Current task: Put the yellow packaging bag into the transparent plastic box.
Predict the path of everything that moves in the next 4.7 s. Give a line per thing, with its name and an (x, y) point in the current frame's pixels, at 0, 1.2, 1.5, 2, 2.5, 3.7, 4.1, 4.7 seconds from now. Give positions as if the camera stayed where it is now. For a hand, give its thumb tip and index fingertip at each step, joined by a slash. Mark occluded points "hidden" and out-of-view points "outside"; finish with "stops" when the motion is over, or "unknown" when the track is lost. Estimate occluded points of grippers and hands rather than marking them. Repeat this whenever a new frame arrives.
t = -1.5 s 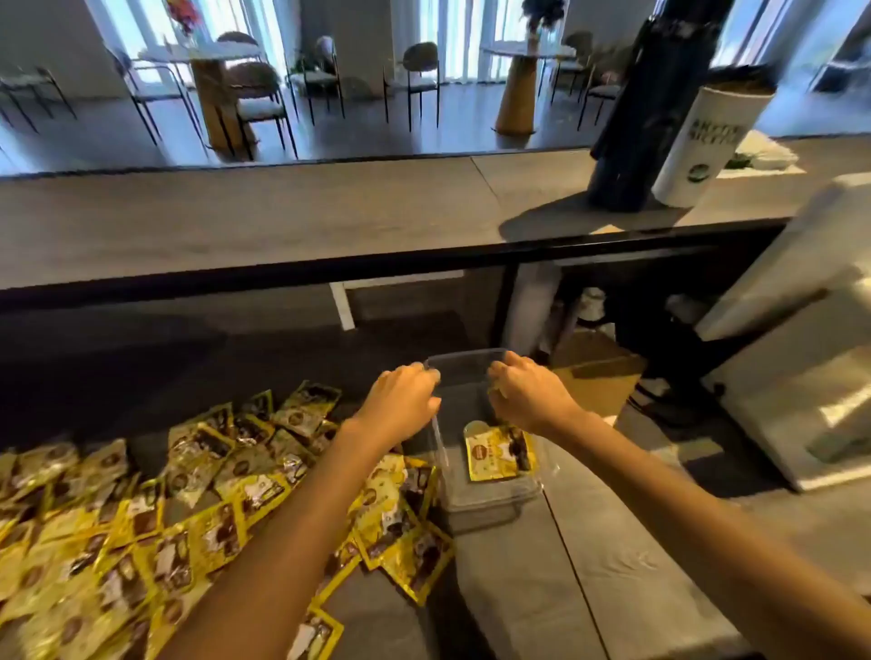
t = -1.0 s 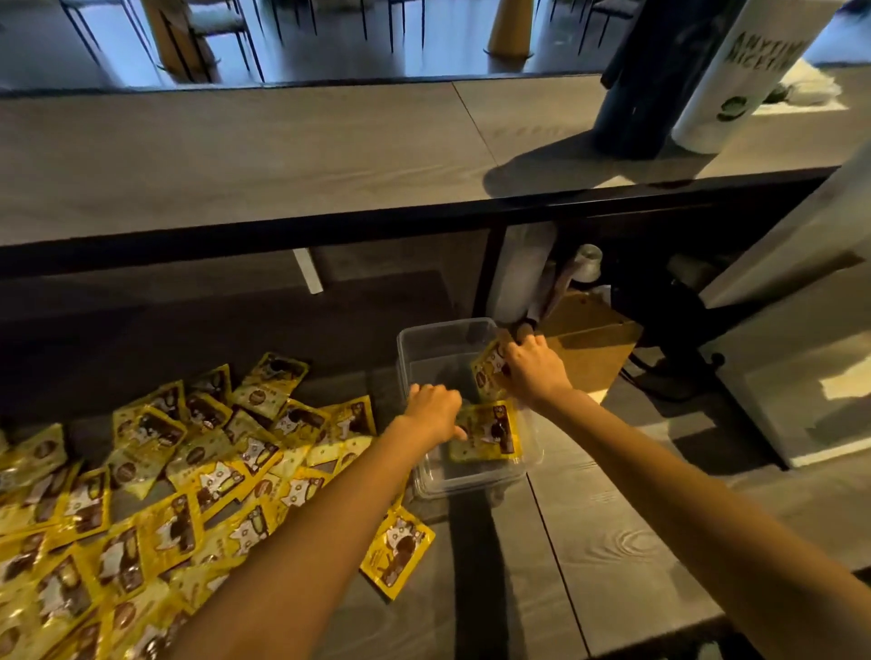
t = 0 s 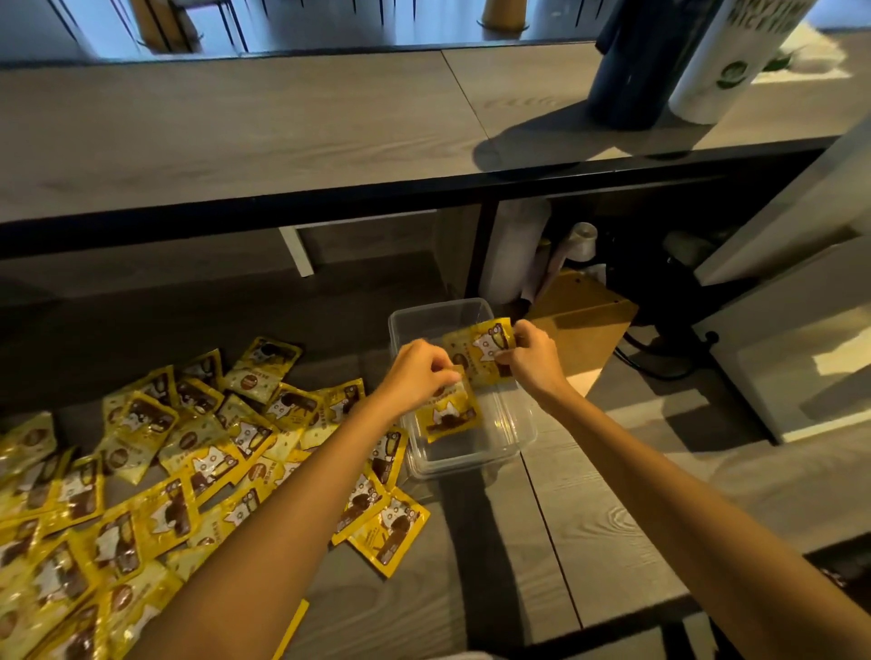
yellow packet: (487, 347) (492, 418) (493, 434) (486, 439) (486, 438) (505, 440) (505, 440) hidden
yellow packet: (446, 408) (475, 439) (479, 444) (472, 452) (469, 453) (463, 452) (463, 452) hidden
yellow packet: (291, 478) (291, 478) (291, 478) (291, 478) (291, 478) (307, 489) (314, 483) (322, 355)
yellow packet: (358, 502) hidden hidden hidden hidden (350, 524) (368, 528) (371, 367)
left hand: (461, 372)/(455, 377) (478, 437)/(476, 427) (484, 449)/(484, 429) (469, 463)/(440, 457) (459, 469)/(449, 446) (305, 504)/(291, 502) (320, 502)/(273, 441) (281, 376)/(291, 345)
right hand: (500, 354)/(499, 343) (512, 406)/(503, 410) (509, 428)/(493, 416) (507, 432)/(493, 426) (510, 454)/(494, 427) (362, 522)/(341, 463) (365, 501)/(356, 456) (383, 355)/(381, 324)

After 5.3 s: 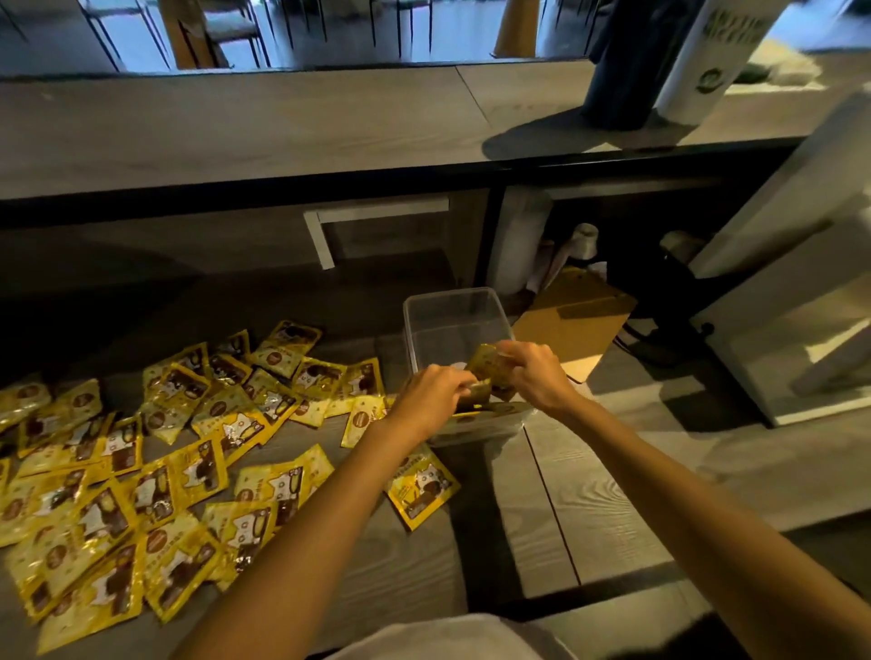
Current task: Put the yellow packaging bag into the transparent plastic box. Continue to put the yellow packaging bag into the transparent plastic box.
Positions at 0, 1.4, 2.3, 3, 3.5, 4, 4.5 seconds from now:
yellow packet: (317, 510) (317, 510) (352, 504) (393, 414) (429, 335) (467, 399) (466, 404)
yellow packet: (422, 487) (422, 487) (426, 514) (368, 390) (471, 326) (487, 384) (482, 397)
left hand: (466, 386)/(477, 381) (301, 442)/(308, 433) (361, 507)/(344, 430) (283, 365)/(286, 337) (409, 331)/(430, 310) (467, 394)/(466, 407) (456, 389)/(453, 410)
right hand: (503, 372)/(492, 367) (376, 448)/(368, 436) (413, 498)/(399, 439) (372, 368)/(375, 359) (481, 328)/(473, 307) (490, 377)/(483, 384) (491, 389)/(481, 396)

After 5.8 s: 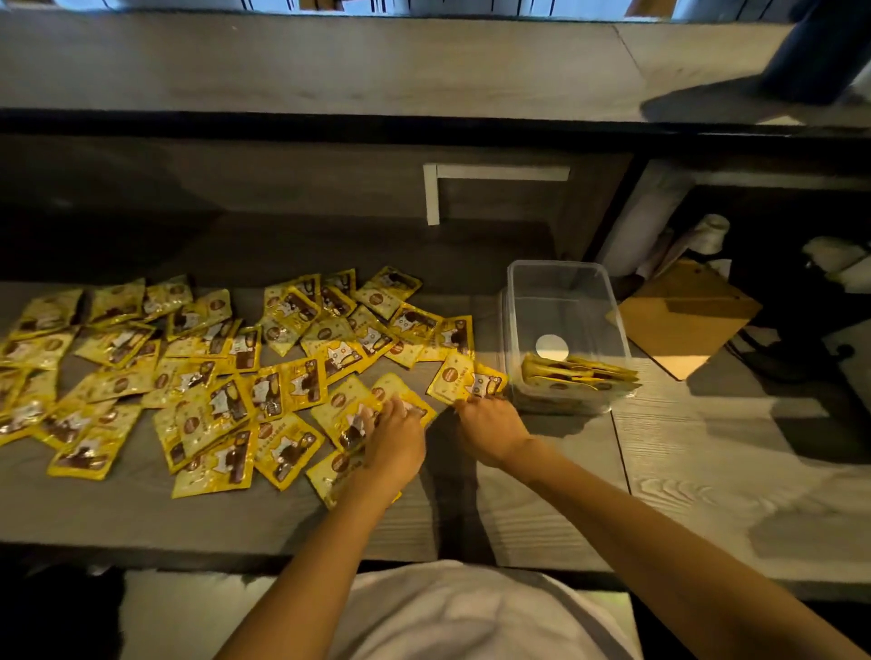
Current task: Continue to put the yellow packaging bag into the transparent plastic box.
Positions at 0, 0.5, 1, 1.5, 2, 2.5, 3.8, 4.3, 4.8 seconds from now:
yellow packet: (404, 401) (411, 426) (406, 413) (455, 277) (584, 315) (576, 356) hidden hidden hidden
yellow packet: (468, 381) (463, 419) (480, 426) (503, 281) (601, 319) (584, 361) hidden hidden hidden
yellow packet: (336, 355) (336, 355) (336, 355) (336, 355) (336, 355) (336, 355) (336, 355) (340, 359) (399, 378)
yellow packet: (449, 337) (449, 337) (449, 337) (449, 337) (449, 337) (449, 337) (449, 337) (448, 337) (473, 394)
left hand: (413, 422)/(414, 408) (409, 429)/(413, 373) (395, 390)/(399, 367) (429, 271)/(438, 264) (548, 308)/(565, 307) (548, 352)/(559, 360) (452, 310)/(459, 310) (378, 381)/(365, 349) (398, 395)/(401, 363)
right hand: (462, 421)/(463, 404) (476, 423)/(436, 386) (471, 398)/(461, 376) (517, 272)/(516, 264) (604, 315)/(598, 316) (584, 353)/(577, 360) (509, 324)/(501, 305) (446, 390)/(439, 348) (452, 402)/(455, 382)

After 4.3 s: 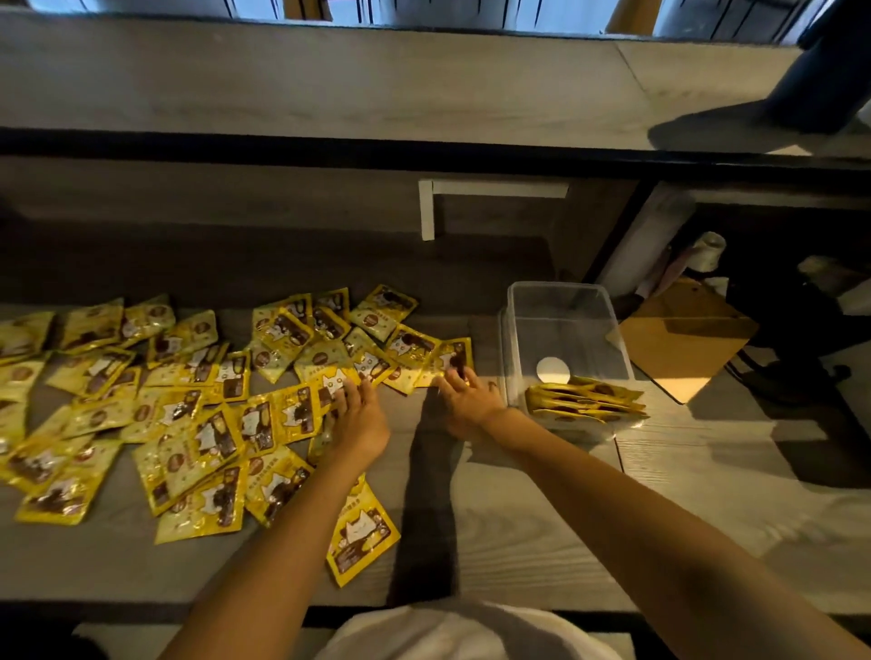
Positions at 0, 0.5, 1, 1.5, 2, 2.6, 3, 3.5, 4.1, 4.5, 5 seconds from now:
yellow packet: (333, 385) (396, 405) (404, 423) (430, 324) (572, 326) (568, 380) (574, 383) hidden hidden hidden hidden
yellow packet: (446, 361) (473, 422) (469, 449) (477, 331) (596, 312) (586, 375) (587, 383) hidden hidden hidden hidden
yellow packet: (366, 358) (366, 358) (366, 358) (366, 358) (366, 358) (366, 358) (366, 358) (366, 358) (377, 363) (380, 383) (397, 400)
yellow packet: (410, 352) (410, 352) (410, 352) (410, 352) (410, 352) (410, 352) (410, 352) (410, 352) (433, 358) (455, 379) (445, 401)
left hand: (374, 410)/(359, 374) (396, 425)/(398, 390) (405, 423)/(410, 368) (415, 321)/(417, 314) (549, 316)/(569, 307) (558, 375)/(556, 391) (565, 378)/(561, 388) (549, 352)/(553, 345) (394, 398)/(385, 362) (386, 412)/(384, 402) (401, 415)/(369, 366)
right hand: (445, 418)/(437, 373) (453, 433)/(455, 410) (468, 459)/(466, 394) (483, 320)/(488, 309) (612, 319)/(604, 310) (608, 368)/(587, 375) (604, 373)/(581, 382) (600, 356)/(585, 367) (442, 417)/(421, 373) (441, 437)/(438, 411) (447, 422)/(446, 369)

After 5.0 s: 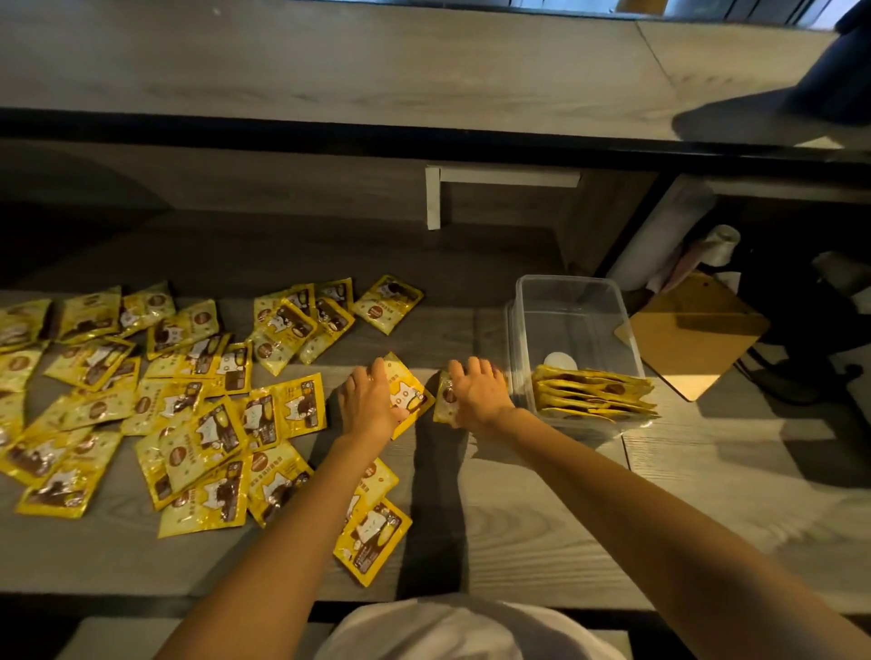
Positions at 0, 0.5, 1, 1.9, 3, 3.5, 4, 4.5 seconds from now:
yellow packet: (403, 395) (410, 345) (524, 293) (570, 373) (572, 367) hidden hidden hidden
yellow packet: (452, 396) (469, 349) (586, 292) (603, 375) (596, 369) hidden hidden hidden
yellow packet: (372, 539) (372, 539) (372, 539) (372, 539) (372, 539) (372, 539) (369, 535) (377, 513)
yellow packet: (369, 490) (369, 490) (369, 490) (369, 490) (369, 490) (369, 490) (380, 458) (434, 444)
left hand: (406, 409)/(375, 360) (388, 345)/(381, 326) (496, 286)/(507, 272) (565, 362)/(559, 378) (571, 357)/(574, 339) (359, 415)/(359, 394) (339, 490)/(317, 452) (387, 489)/(361, 433)
right hand: (453, 417)/(452, 363) (462, 334)/(467, 313) (604, 283)/(608, 280) (621, 365)/(606, 370) (616, 353)/(595, 367) (431, 427)/(408, 399) (403, 482)/(381, 454) (431, 467)/(414, 424)

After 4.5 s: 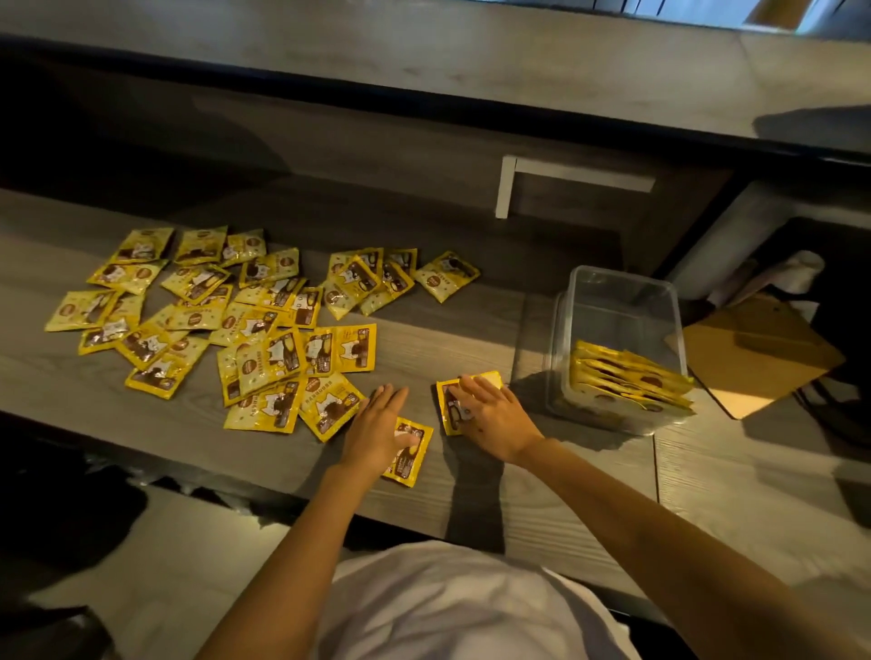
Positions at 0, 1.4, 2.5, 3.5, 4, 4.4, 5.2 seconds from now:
yellow packet: (404, 452) (445, 344) (619, 349) (616, 347) hidden hidden hidden
yellow packet: (467, 401) (510, 332) (643, 352) (639, 352) hidden hidden hidden
yellow packet: (317, 350) (317, 350) (317, 350) (317, 350) (317, 350) (287, 355) (427, 368)
yellow packet: (331, 404) (331, 404) (331, 404) (331, 404) (332, 404) (332, 404) (480, 376)
left hand: (417, 432)/(402, 380) (421, 339)/(422, 316) (615, 349)/(612, 349) (609, 327)/(603, 319) (416, 308)/(420, 302) (300, 402)/(295, 374) (406, 370)/(413, 360)
right hand: (460, 423)/(451, 383) (523, 329)/(522, 320) (665, 356)/(635, 347) (645, 346)/(634, 356) (466, 360)/(456, 331) (343, 429)/(323, 401) (482, 401)/(485, 385)

